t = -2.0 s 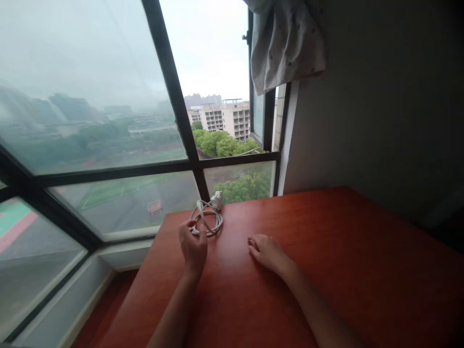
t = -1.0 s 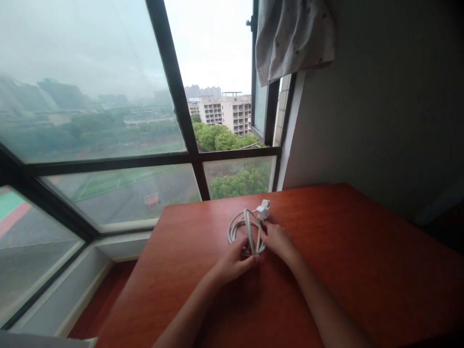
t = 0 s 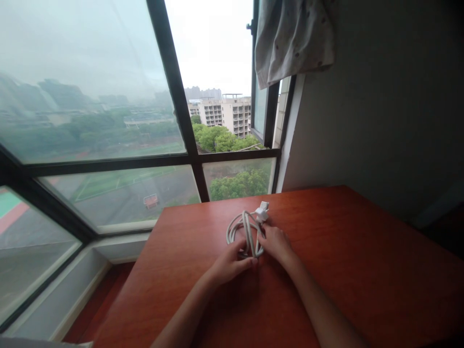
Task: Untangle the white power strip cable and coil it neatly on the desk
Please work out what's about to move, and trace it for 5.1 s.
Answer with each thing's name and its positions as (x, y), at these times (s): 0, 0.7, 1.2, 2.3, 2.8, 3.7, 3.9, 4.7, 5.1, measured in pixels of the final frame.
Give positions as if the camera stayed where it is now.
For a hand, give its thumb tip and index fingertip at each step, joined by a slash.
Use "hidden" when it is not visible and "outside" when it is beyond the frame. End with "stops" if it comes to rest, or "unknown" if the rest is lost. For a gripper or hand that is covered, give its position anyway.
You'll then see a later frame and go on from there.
white power strip with cable: (246, 231) (244, 228) (244, 229) (236, 227) (232, 232) (235, 234) (238, 234) (247, 233) (247, 233)
left hand: (257, 261)/(258, 249) (248, 244)/(237, 245) (246, 244)/(236, 243) (224, 227)/(222, 233) (203, 220)/(208, 235) (209, 221)/(219, 229) (213, 220)/(217, 229) (232, 237)/(237, 234) (232, 239)/(238, 235)
right hand: (260, 233)/(261, 230) (259, 231)/(257, 231) (264, 229)/(262, 227) (256, 235)/(261, 211) (252, 236)/(255, 211) (252, 229)/(257, 212) (254, 227)/(260, 210) (257, 224)/(265, 208) (257, 224)/(266, 209)

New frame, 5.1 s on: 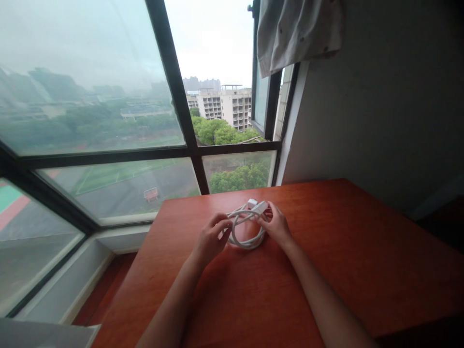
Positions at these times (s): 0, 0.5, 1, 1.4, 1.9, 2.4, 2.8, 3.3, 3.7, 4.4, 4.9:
left hand: (232, 230)/(237, 227) (232, 228)/(235, 227) (234, 229)/(241, 226) (234, 228)/(239, 224) (236, 231)/(239, 229) (232, 228)/(233, 228) (231, 229)/(233, 228) (233, 229)/(234, 227) (228, 227)/(229, 224) (181, 210)/(179, 207) (188, 219)/(189, 223)
right hand: (257, 216)/(265, 202) (256, 215)/(261, 207) (257, 216)/(260, 207) (258, 215)/(259, 213) (259, 214)/(256, 214) (261, 213)/(259, 210) (236, 240)/(232, 218) (255, 231)/(247, 209) (262, 226)/(254, 210) (274, 218)/(271, 217) (276, 216)/(272, 215)

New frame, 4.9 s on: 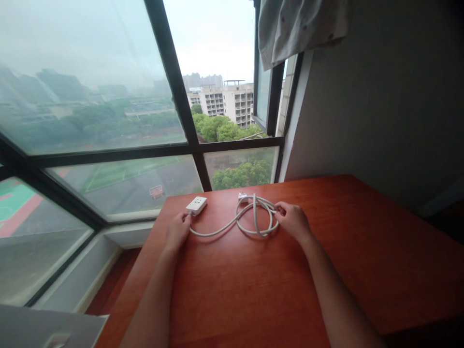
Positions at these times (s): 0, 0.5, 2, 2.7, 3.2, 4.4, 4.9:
white power strip with cable: (243, 216) (239, 215) (239, 213) (238, 220) (238, 219) (238, 212) (234, 211)
left hand: (190, 216)/(192, 219) (224, 225)/(230, 223) (230, 218)/(223, 210) (224, 221)/(222, 213) (245, 242)/(247, 247) (238, 245)/(241, 253) (195, 207)/(202, 207)
right hand: (278, 213)/(274, 212) (262, 220)/(256, 216) (271, 205)/(269, 210) (265, 230)/(265, 225) (265, 235)/(262, 231) (271, 206)/(271, 207) (272, 220)/(273, 224)

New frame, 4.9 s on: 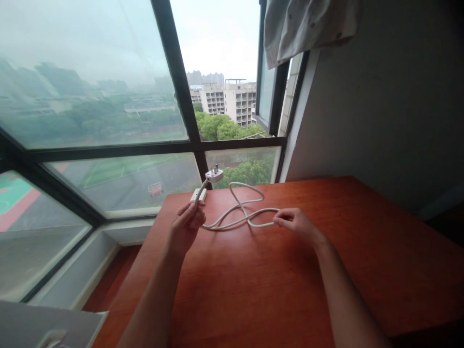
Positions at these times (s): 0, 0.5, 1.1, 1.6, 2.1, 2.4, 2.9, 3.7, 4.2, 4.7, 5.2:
white power strip with cable: (236, 210) (236, 212) (236, 218) (240, 211) (241, 211) (242, 209) (249, 212) (247, 211) (247, 216) stops
left hand: (197, 205)/(204, 206) (202, 206)/(210, 208) (200, 202)/(205, 201) (238, 228)/(242, 229) (251, 237)/(253, 242) (248, 235)/(256, 229) (213, 209)/(216, 206) (241, 235)/(238, 239) (238, 241)/(234, 246) (238, 243)/(235, 249) (227, 226)/(222, 232)
right hand: (274, 220)/(275, 224) (264, 214)/(265, 203) (256, 227)/(250, 224) (258, 217)/(257, 203) (260, 222)/(258, 210) (261, 227)/(259, 210) (278, 204)/(278, 201) (263, 209)/(267, 205) (274, 204)/(279, 204) (279, 203)/(280, 202) (262, 216)/(265, 214)

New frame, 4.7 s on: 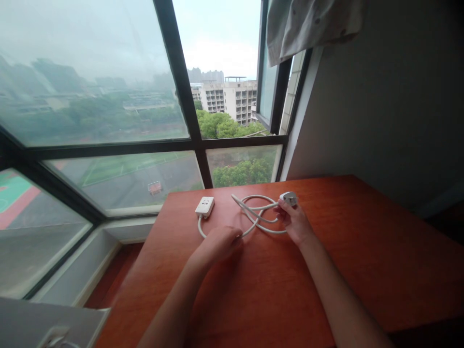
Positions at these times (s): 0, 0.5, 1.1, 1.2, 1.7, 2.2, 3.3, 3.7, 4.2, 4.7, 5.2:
white power strip with cable: (251, 216) (249, 217) (249, 219) (249, 219) (244, 216) (241, 216) (212, 211) (250, 218) (260, 215) (265, 215) (263, 233)
left hand: (240, 241)/(237, 246) (229, 224)/(223, 229) (249, 254)/(245, 239) (249, 260)/(246, 246) (234, 221)/(236, 223) (209, 204)/(212, 202) (157, 196)/(162, 194) (186, 199)/(190, 197) (210, 207)/(214, 204) (234, 224)/(240, 217) (266, 278)/(264, 280)
right hand: (280, 201)/(282, 201) (263, 214)/(266, 212) (259, 219)/(257, 218) (258, 221)/(257, 219) (260, 218)/(258, 213) (241, 243)/(233, 246) (275, 220)/(269, 219) (303, 192)/(300, 191) (316, 193)/(315, 196) (302, 214)/(302, 212) (299, 215)/(302, 211)

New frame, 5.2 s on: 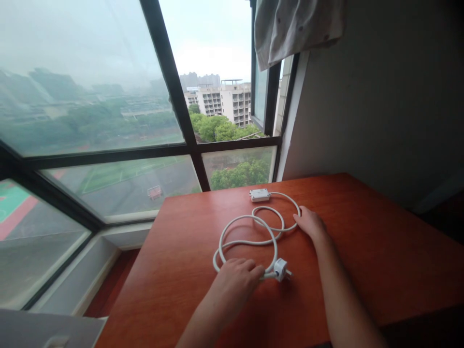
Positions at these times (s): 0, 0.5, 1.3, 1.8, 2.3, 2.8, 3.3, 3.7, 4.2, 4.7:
white power strip with cable: (258, 234) (256, 231) (247, 234) (246, 234) (255, 234) (252, 230) (244, 214) stops
left hand: (262, 279)/(260, 281) (244, 275)/(251, 277) (178, 213)/(178, 213) (193, 207)/(195, 204) (250, 291)/(249, 292) (239, 275)/(243, 276) (199, 229)/(213, 221) (255, 251)/(258, 251) stops

